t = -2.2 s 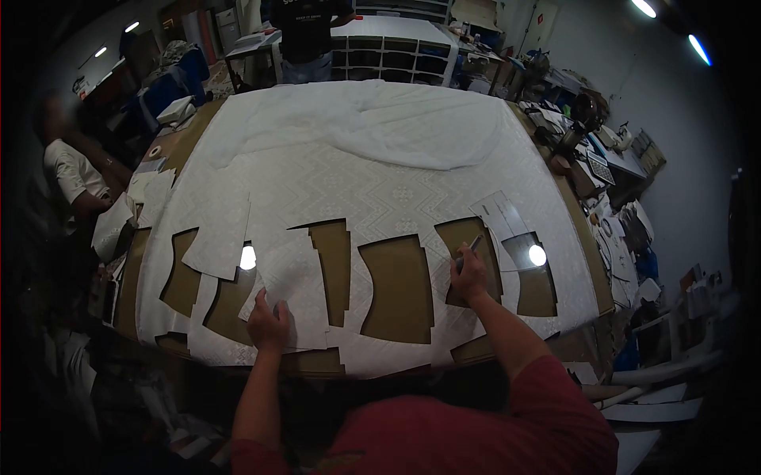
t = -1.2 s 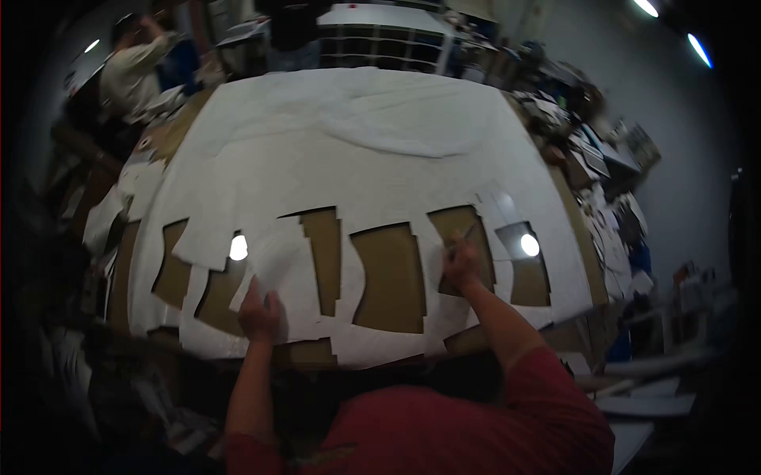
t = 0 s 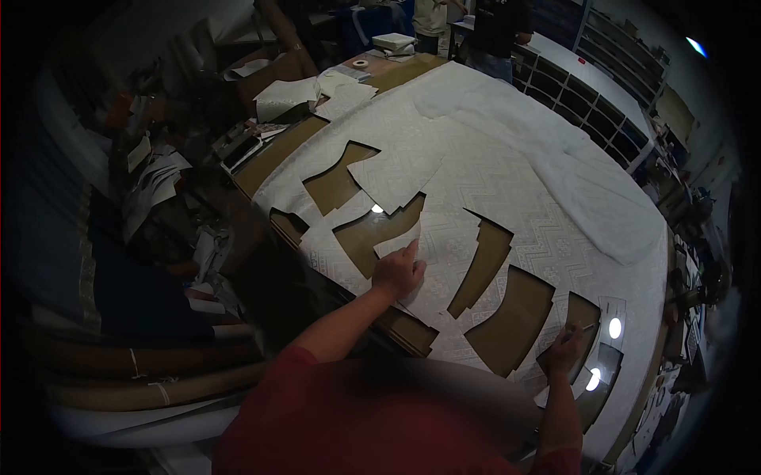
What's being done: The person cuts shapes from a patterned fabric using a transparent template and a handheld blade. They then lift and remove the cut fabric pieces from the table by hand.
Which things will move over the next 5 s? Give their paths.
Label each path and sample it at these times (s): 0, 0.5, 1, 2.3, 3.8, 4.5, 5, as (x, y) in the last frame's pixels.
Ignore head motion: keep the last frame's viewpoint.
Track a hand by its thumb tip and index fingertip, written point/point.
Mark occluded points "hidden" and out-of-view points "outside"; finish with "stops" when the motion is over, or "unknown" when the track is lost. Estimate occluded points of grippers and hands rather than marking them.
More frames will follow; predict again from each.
handheld cutting blade: (580, 330) (581, 330) (581, 329) (581, 330) (581, 328) (582, 332) (550, 318)
cut white fabric piece: (439, 266) (439, 266) (439, 266) (439, 266) (438, 263) (377, 263) (402, 191)
left hand: (423, 265)/(414, 241) (422, 265)/(414, 241) (422, 265)/(414, 242) (423, 264)/(415, 240) (423, 263)/(413, 246) (362, 257)/(348, 248) (381, 177)/(384, 166)
right hand: (565, 332)/(576, 324) (565, 331)/(577, 322) (564, 331)/(577, 323) (563, 332)/(578, 323) (564, 331)/(577, 322) (567, 330)/(577, 325) (532, 320)/(542, 314)

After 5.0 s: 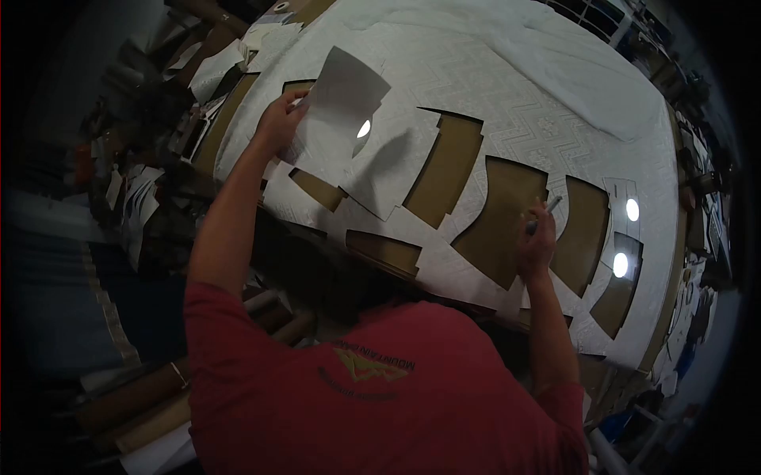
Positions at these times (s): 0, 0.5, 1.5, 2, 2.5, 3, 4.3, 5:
handheld cutting blade: (546, 211) (505, 190) (509, 193) (352, 175) (308, 143) (301, 146) (486, 409) (579, 407)
cut white fabric piece: (390, 169) (390, 169) (311, 241) (305, 331) hidden hidden hidden hidden
left hand: (307, 107)/(309, 95) (334, 98)/(325, 84) (284, 245)/(289, 246) (280, 323)/(280, 324) (270, 210)/(270, 205) (293, 171)/(292, 168) (384, 343)/(390, 329) (566, 387)/(580, 384)
right hand: (525, 216)/(534, 208) (483, 194)/(495, 184) (485, 198)/(499, 186) (346, 181)/(347, 163) (305, 151)/(311, 139) (302, 153)/(303, 143) (465, 405)/(473, 406) (575, 404)/(583, 400)

